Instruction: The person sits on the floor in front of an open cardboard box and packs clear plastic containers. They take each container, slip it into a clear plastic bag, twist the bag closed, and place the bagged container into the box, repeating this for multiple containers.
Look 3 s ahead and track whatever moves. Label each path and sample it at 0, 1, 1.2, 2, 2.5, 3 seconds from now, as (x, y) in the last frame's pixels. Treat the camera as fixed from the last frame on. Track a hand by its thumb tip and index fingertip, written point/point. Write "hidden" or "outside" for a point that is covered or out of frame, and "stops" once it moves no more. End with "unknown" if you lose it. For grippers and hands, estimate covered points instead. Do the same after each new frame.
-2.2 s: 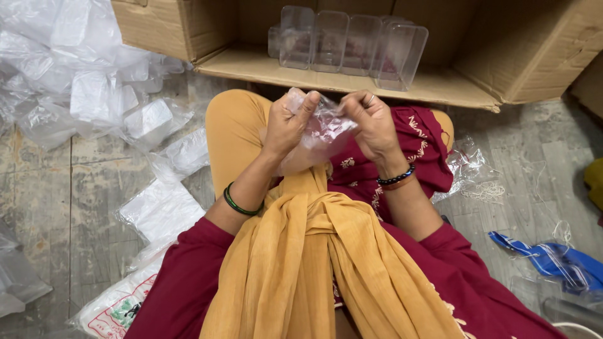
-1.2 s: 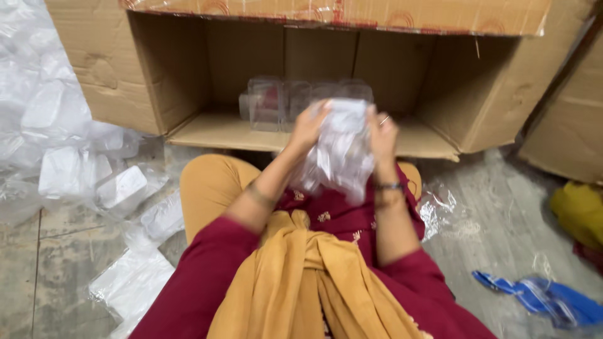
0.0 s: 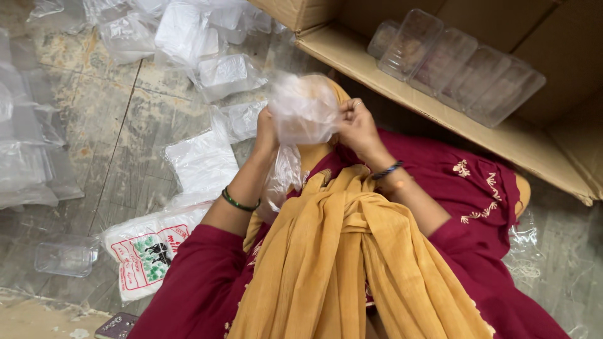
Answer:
clear plastic container: (305, 111) (230, 52) stops
clear plastic container: (411, 44) (411, 44) (411, 44) (411, 44) (411, 44) (396, 40)
clear plastic bag: (301, 111) (231, 65) stops
clear plastic bag: (283, 174) (211, 102) (289, 103) (350, 125) (357, 142) (388, 41)
left hand: (288, 105)/(289, 103) (233, 52)/(221, 54) (265, 46)/(282, 27) (346, 82)/(337, 92) (344, 101)/(354, 111) (401, 9)/(406, 7)
right hand: (331, 120)/(337, 107) (341, 94)/(345, 78) (310, 106)/(311, 70) (371, 99)/(368, 90) (387, 106)/(383, 113) (423, 27)/(425, 26)

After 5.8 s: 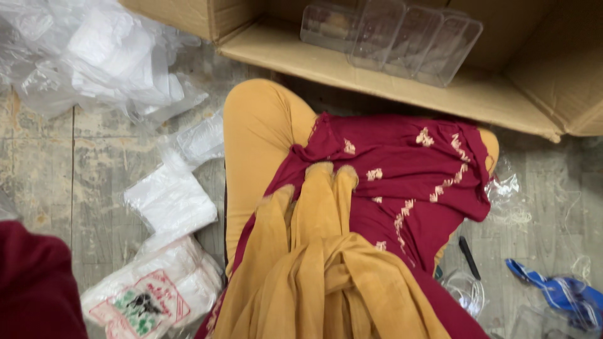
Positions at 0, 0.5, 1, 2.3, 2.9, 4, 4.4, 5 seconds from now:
clear plastic container: (377, 35) (377, 35) (377, 35) (377, 35) (355, 40) (262, 121) (147, 34) hidden
clear plastic bag: hidden hidden (213, 142) (332, 134) (352, 54) (260, 122) (149, 38) hidden
bagged clear container: (200, 141) (200, 141) (200, 141) (200, 141) (200, 141) (200, 141) (200, 141) (204, 123)
bagged clear container: (151, 94) (151, 94) (151, 94) (151, 94) (151, 94) (151, 94) (151, 94) (167, 100)

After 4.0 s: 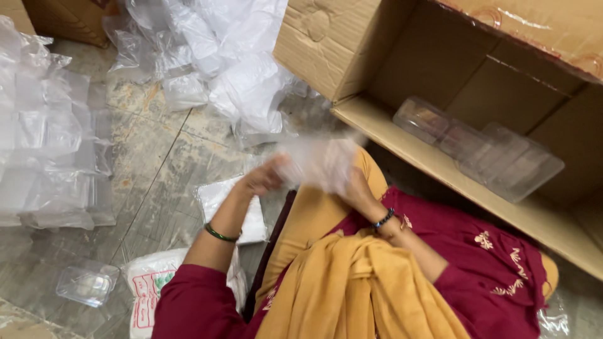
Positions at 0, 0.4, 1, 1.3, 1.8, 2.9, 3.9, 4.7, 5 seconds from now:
clear plastic container: (318, 165) (263, 75) hidden hidden hidden hidden hidden hidden hidden
clear plastic bag: (316, 165) (263, 78) hidden hidden hidden hidden hidden hidden hidden
flat packet of plastic bags: (231, 207) (231, 207) (231, 207) (231, 207) (231, 207) (227, 209) (315, 246) (316, 236) (313, 237)
bagged clear container: (277, 166) (277, 166) (283, 152) (275, 107) (251, 55) hidden hidden hidden hidden
bagged clear container: (262, 124) (262, 124) (261, 126) (245, 77) hidden hidden hidden hidden hidden
bagged clear container: hidden hidden hidden (210, 93) (187, 96) stops
left hand: (287, 156)/(291, 161) (248, 9)/(250, 41) (293, 171)/(264, 134) (292, 132)/(254, 95) (292, 84)/(268, 49) (234, 185)/(225, 186) (295, 178)/(292, 152) (282, 151)/(307, 152) (276, 146)/(304, 148)
right hand: (324, 177)/(325, 173) (333, 178)/(335, 176) (330, 189)/(331, 187) (337, 202)/(337, 199) (333, 200)/(334, 198) (330, 187)/(331, 185) (333, 157)/(334, 152) (307, 166)/(312, 161) (312, 168)/(319, 165)

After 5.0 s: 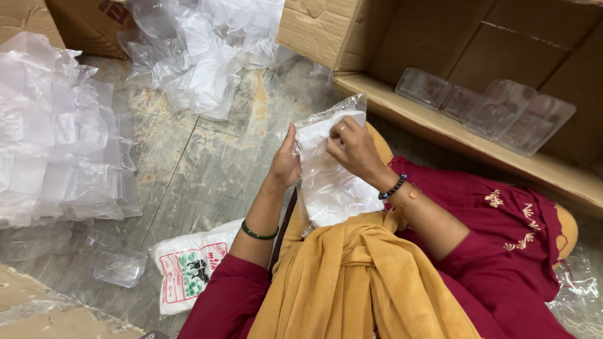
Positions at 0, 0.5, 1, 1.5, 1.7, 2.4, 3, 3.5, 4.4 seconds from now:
flat packet of plastic bags: (334, 169) (336, 173) (338, 185) (235, 196) stops
bunch of thin whitish plastic bags: hidden (334, 142) (411, 106) (415, 161) (386, 170) (391, 126) (364, 166) (373, 140) (374, 160)
left hand: (292, 126)/(318, 127) (320, 155)/(322, 137) (320, 162)/(314, 155) (264, 157)/(251, 127) (361, 176)/(386, 145) (395, 132)/(399, 124) (332, 81)/(338, 86) (375, 112)/(392, 115) (370, 96)/(368, 115)
right hand: (327, 140)/(334, 136) (347, 136)/(349, 128) (494, 86)/(478, 88) (463, 115)/(449, 105) (425, 115)/(417, 115) (386, 164)/(385, 153) (376, 190)/(372, 189) (379, 171)/(377, 176) (388, 177)/(385, 179)

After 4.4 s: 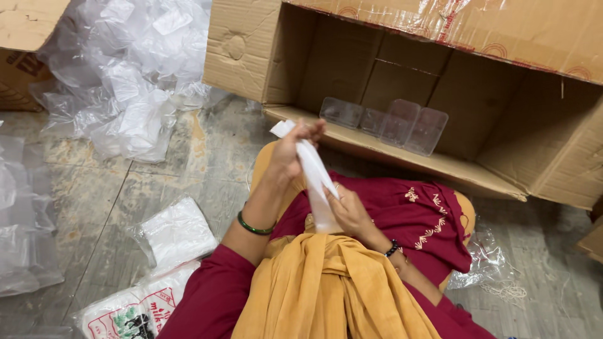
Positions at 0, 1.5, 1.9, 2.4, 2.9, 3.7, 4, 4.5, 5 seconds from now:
clear plastic bag: hidden hidden hidden hidden hidden hidden hidden (361, 184) (370, 122)
bunch of thin whitish plastic bags: (314, 177) (342, 162) (322, 162) (345, 179) (351, 175) (351, 176) (346, 185) (311, 180) (355, 166)
left hand: (302, 122)/(302, 138) (328, 143)/(332, 141) (323, 153)/(328, 151) (349, 152)/(353, 149) (356, 159)/(354, 151) (358, 152)/(357, 157) (351, 156)/(354, 163) (333, 160)/(337, 161) (383, 124)/(381, 126)
right hand: (328, 189)/(326, 193) (356, 143)/(355, 149) (327, 163)/(331, 168) (371, 156)/(371, 160) (376, 155)/(373, 155) (377, 156)/(374, 159) (368, 161)/(366, 165) (392, 169)/(389, 165) (412, 113)/(412, 117)

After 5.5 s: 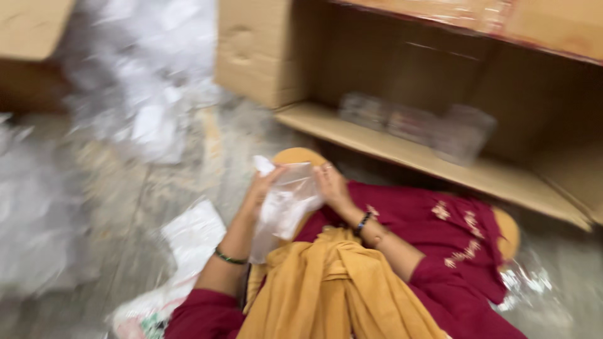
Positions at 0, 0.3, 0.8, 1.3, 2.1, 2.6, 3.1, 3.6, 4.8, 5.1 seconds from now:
clear plastic container: (297, 188) (308, 199) (236, 163) (198, 129) stops
clear plastic container: (464, 134) (464, 134) (464, 134) (464, 134) (464, 134) (464, 134) (455, 129) (293, 219) (253, 162) (253, 162)
clear plastic bag: (295, 191) (309, 201) (239, 162) (198, 131) stops
clear plastic bag: hidden hidden hidden hidden (359, 180) (423, 160) (474, 114) (297, 210) (250, 162) (250, 162)
bunch of thin whitish plastic bags: (269, 212) (263, 238) (245, 224) (254, 157) (338, 191) (375, 164) (394, 162) (282, 174) (274, 194) (273, 196)
left hand: (281, 167)/(285, 167) (287, 185)/(306, 191) (213, 164)/(226, 159) (230, 114)/(240, 112) (356, 157)/(352, 161) (414, 129)/(418, 128) (422, 112)/(422, 126) (300, 183)/(316, 187) (303, 164)/(301, 165) (319, 164)/(314, 166)
right hand: (319, 166)/(321, 170) (311, 167)/(313, 171) (323, 184)/(327, 173) (333, 158)/(332, 149) (377, 155)/(373, 158) (463, 154)/(467, 147) (458, 137)/(453, 133) (330, 155)/(331, 168) (358, 133)/(368, 98) (357, 135)/(369, 104)

